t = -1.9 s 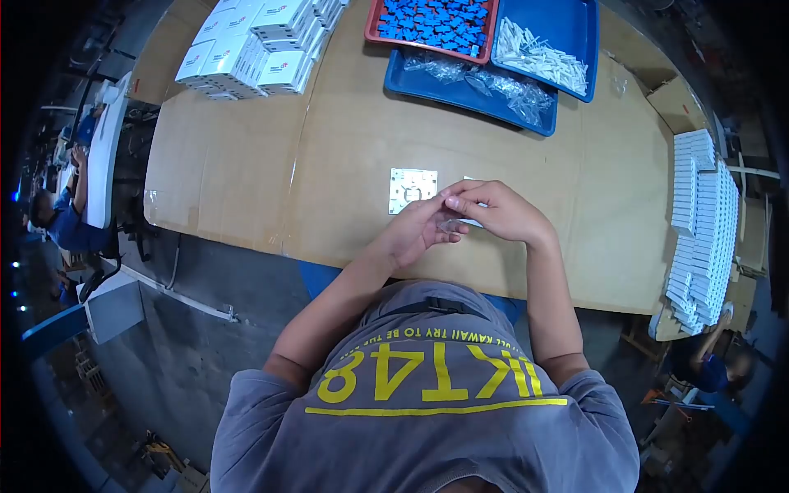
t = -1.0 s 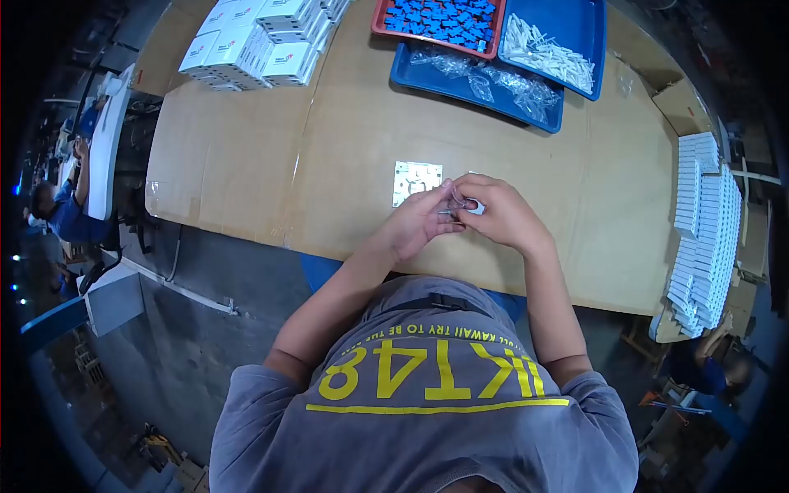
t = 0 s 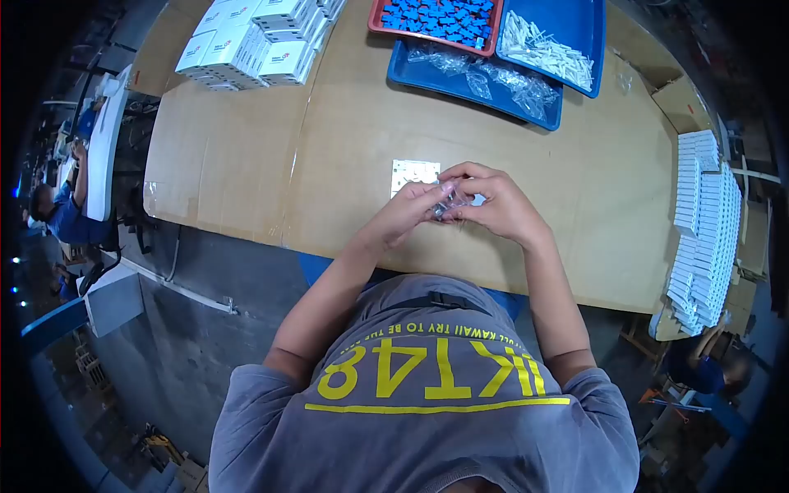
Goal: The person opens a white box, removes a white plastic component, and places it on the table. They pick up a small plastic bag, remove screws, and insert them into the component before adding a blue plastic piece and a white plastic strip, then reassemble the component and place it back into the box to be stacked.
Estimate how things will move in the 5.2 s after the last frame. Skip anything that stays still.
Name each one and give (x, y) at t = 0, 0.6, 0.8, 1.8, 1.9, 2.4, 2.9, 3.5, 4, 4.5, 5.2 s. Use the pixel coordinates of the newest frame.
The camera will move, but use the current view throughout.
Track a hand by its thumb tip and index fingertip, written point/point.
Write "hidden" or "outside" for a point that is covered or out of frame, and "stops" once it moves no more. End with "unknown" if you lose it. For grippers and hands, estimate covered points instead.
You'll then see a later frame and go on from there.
small clear plastic bag: (451, 200) (443, 213) (441, 215) (446, 201) (446, 205) (444, 209) (450, 202) (452, 205) (444, 217) (444, 212) (447, 206)
white plastic wall plug: hidden hidden hidden hidden hidden hidden (574, 69) (471, 188) (454, 202) (439, 216) (440, 211)
left hand: (444, 182)/(461, 198) (448, 195)/(457, 209) (442, 189)/(455, 204) (437, 181)/(464, 189) (440, 188)/(464, 194) (433, 185)/(461, 198) (438, 180)/(468, 193) (445, 184)/(471, 196) (439, 198)/(458, 207) (437, 188)/(456, 194) (442, 184)/(460, 188)
right hand: (453, 214)/(456, 204) (441, 204)/(439, 211) (445, 194)/(435, 208) (511, 133)/(505, 131) (533, 106)/(529, 102) (549, 54)/(548, 50) (575, 68)/(572, 63) (484, 191)/(481, 184) (457, 210)/(450, 208) (448, 197)/(443, 203) (449, 187)/(446, 198)

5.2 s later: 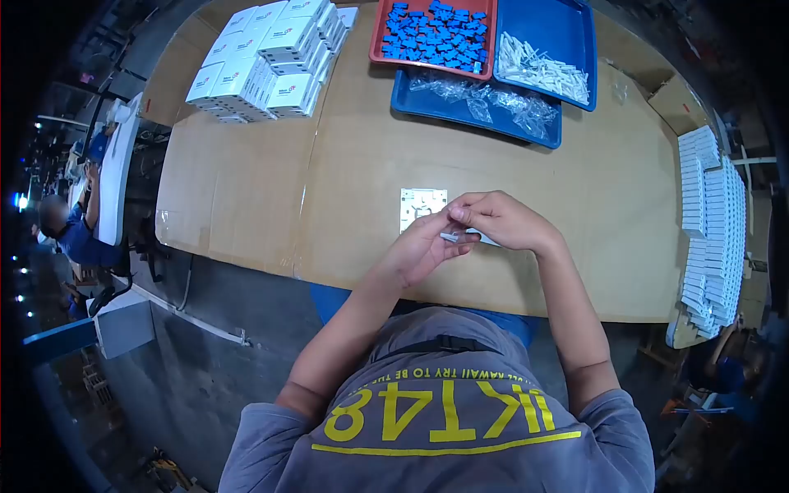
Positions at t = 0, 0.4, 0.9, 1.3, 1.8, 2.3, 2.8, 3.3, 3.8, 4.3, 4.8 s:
small clear plastic bag: (455, 230) (455, 231) (449, 233) (441, 222) (445, 218) (427, 244) (429, 234) (434, 218) (445, 225) (452, 236) (447, 234)
white plastic wall plug: (449, 237) (447, 243) (442, 243) (434, 231) (438, 229) (421, 257) (425, 247) (429, 231) (439, 236) (447, 247) (442, 243)
small metal screw: hidden hidden hidden hidden hidden hidden (568, 56) (501, 211) (458, 209) (458, 225) hidden
left hand: (449, 210)/(467, 212) (445, 212)/(470, 220) (436, 213)/(466, 222) (428, 202)/(458, 210) (433, 199)/(463, 207) (411, 226)/(442, 230) (412, 215)/(443, 218) (416, 197)/(449, 199) (433, 204)/(461, 209) (447, 214)/(472, 226) (438, 210)/(465, 220)
right hand: (456, 211)/(454, 222) (472, 195)/(462, 207) (543, 72)/(538, 68) (529, 62)/(526, 61) (531, 61)/(534, 63) (539, 55)/(544, 54) (579, 60)/(573, 50) (496, 214)/(491, 205) (471, 205)/(466, 199) (470, 226)/(462, 221) (456, 220)/(447, 223)

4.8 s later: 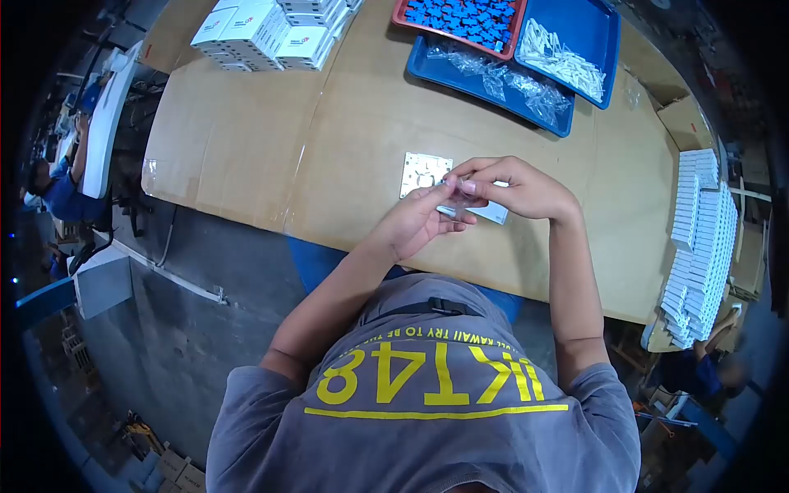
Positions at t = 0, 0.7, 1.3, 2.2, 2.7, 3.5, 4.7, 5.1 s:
small clear plastic bag: (454, 202) (453, 203) (450, 197) (453, 191) (450, 192) (462, 184) stops
white plastic wall plug: (446, 211) (445, 210) (441, 206) (445, 198) (442, 202) (455, 194) stops
white plastic wall plug: hidden hidden hidden hidden (599, 19) (488, 161) (462, 194) (461, 193)
left hand: (447, 177)/(472, 190) (447, 178)/(471, 189) (444, 181)/(468, 184) (448, 172)/(470, 178) (441, 170)/(465, 183) (453, 159)/(479, 172) (455, 180)/(475, 178) (454, 173)/(475, 179)
right hand: (468, 189)/(456, 191) (461, 183)/(449, 189) (568, 47)/(563, 36) (556, 43)/(557, 41) (609, 20)/(602, 11) (501, 168)/(499, 161) (472, 189)/(465, 188) (474, 186)/(468, 189)

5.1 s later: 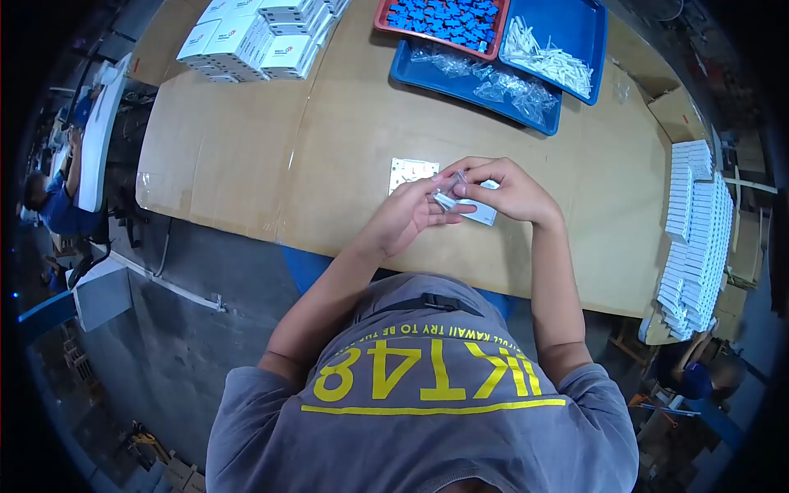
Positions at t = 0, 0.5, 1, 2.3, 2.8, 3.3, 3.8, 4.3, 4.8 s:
small clear plastic bag: (449, 194) (444, 209) (447, 199) (418, 184) (423, 177) (436, 183) (434, 196) (441, 202) (441, 190)
white plastic wall plug: (443, 202) (436, 215) (439, 207) (412, 195) (417, 189) (428, 195) (427, 208) hidden hidden
white plastic wall plug: (446, 198) (439, 213) (443, 205) (413, 190) (418, 186) (429, 192) (429, 204) hidden hidden
small metal screw: hidden hidden hidden (564, 58) (521, 114) (466, 161) (438, 186) hidden hidden
left hand: (439, 179)/(460, 183) (443, 182)/(463, 195) (441, 181)/(460, 193) (405, 156)/(436, 165) (406, 154)/(436, 158) (422, 162)/(449, 168) (425, 175)/(447, 182) (437, 193)/(454, 199) (431, 180)/(435, 173)
right hand: (458, 192)/(453, 194) (456, 209)/(455, 217) (465, 202)/(461, 200) (551, 48)/(552, 50) (521, 126)/(521, 124) (483, 157)/(480, 153) (447, 186)/(443, 185) (459, 194)/(458, 192) (451, 185)/(455, 161)

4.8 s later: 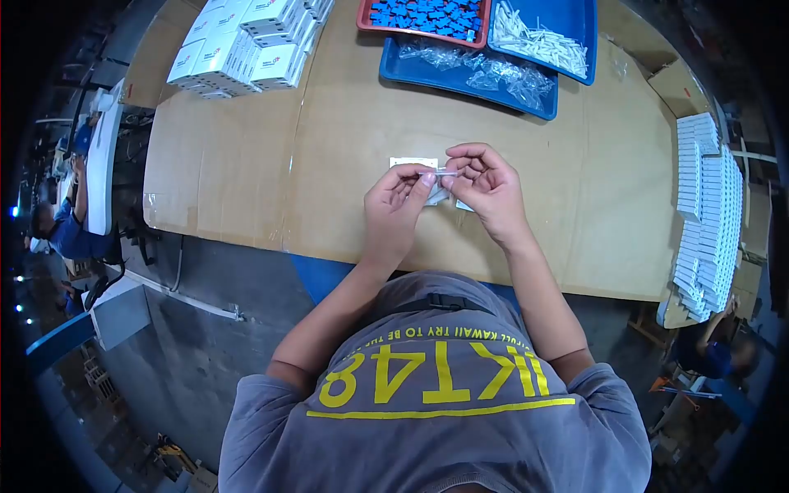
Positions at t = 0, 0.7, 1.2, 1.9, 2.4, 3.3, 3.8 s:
left hand: (426, 178)/(429, 171) (422, 178)/(424, 171) (425, 184)/(426, 176) (428, 191)/(432, 185) (423, 192)/(426, 185) (425, 192)/(427, 185) (407, 181)/(412, 176)
right hand: (446, 181)/(448, 156) (446, 178)/(442, 171) (447, 182)/(443, 177) (446, 189)/(442, 182) (438, 191)/(437, 186) (438, 190)/(435, 186) (441, 184)/(432, 179)

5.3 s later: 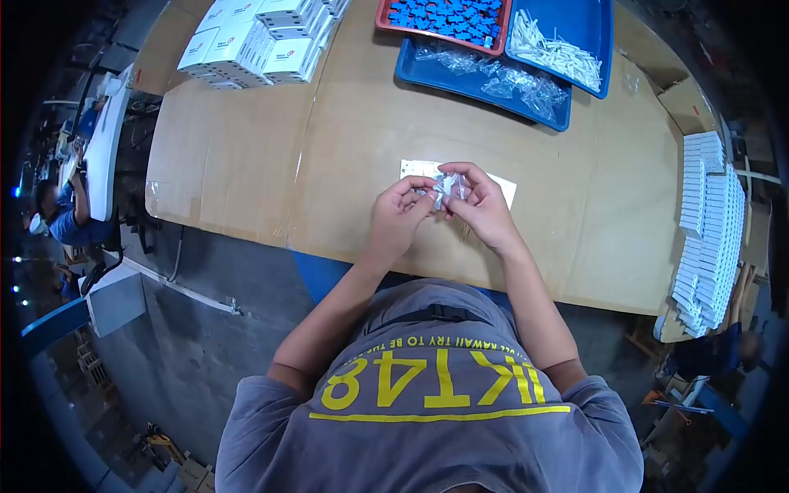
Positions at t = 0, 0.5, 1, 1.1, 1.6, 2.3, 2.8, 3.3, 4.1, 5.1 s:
small clear plastic bag: (448, 190) (442, 191) (438, 191) (438, 191) (437, 187) (431, 186) (429, 172) (425, 185) (435, 189) (434, 188)
white square plastic component: (422, 174) (422, 174) (422, 174) (422, 174) (422, 174) (422, 174) (422, 174) (424, 186) (430, 184) (434, 184)
left hand: (434, 195)/(435, 184) (427, 193)/(427, 176) (424, 195)/(420, 178) (429, 201)/(424, 181) (426, 197)/(425, 178) (421, 181)/(422, 168) (422, 175)/(420, 168) (419, 192)/(416, 180) (424, 196)/(423, 190) (430, 216)/(407, 167)
right hand: (446, 200)/(440, 171) (446, 199)/(439, 176) (446, 198)/(443, 176) (448, 194)/(445, 171) (451, 193)/(452, 168) (444, 189)/(439, 173) (446, 176)/(442, 164) (445, 188)/(444, 179) (451, 183)/(451, 178) (488, 53)/(490, 38)

